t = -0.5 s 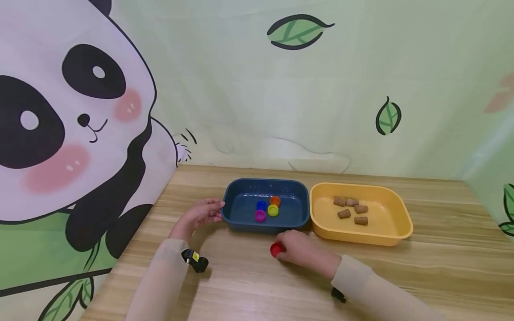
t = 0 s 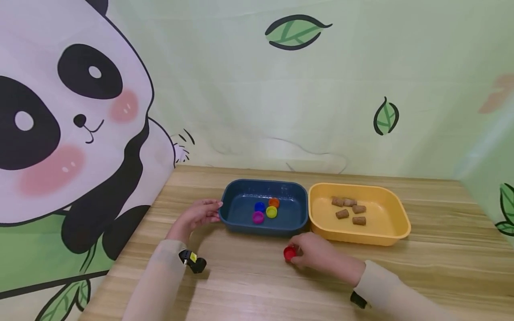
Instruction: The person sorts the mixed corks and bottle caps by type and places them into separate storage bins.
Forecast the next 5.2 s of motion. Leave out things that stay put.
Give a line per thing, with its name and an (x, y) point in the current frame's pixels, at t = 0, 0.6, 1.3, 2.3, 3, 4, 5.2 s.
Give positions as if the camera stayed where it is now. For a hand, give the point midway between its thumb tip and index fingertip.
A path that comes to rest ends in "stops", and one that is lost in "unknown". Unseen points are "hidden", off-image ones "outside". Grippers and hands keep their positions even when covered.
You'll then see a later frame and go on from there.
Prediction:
red bottle cap: (290, 254) (309, 243) (315, 216) (315, 185) (292, 170) (270, 186) (264, 196)
right hand: (284, 248) (301, 239) (308, 215) (308, 186) (288, 170) (267, 184) (262, 194)

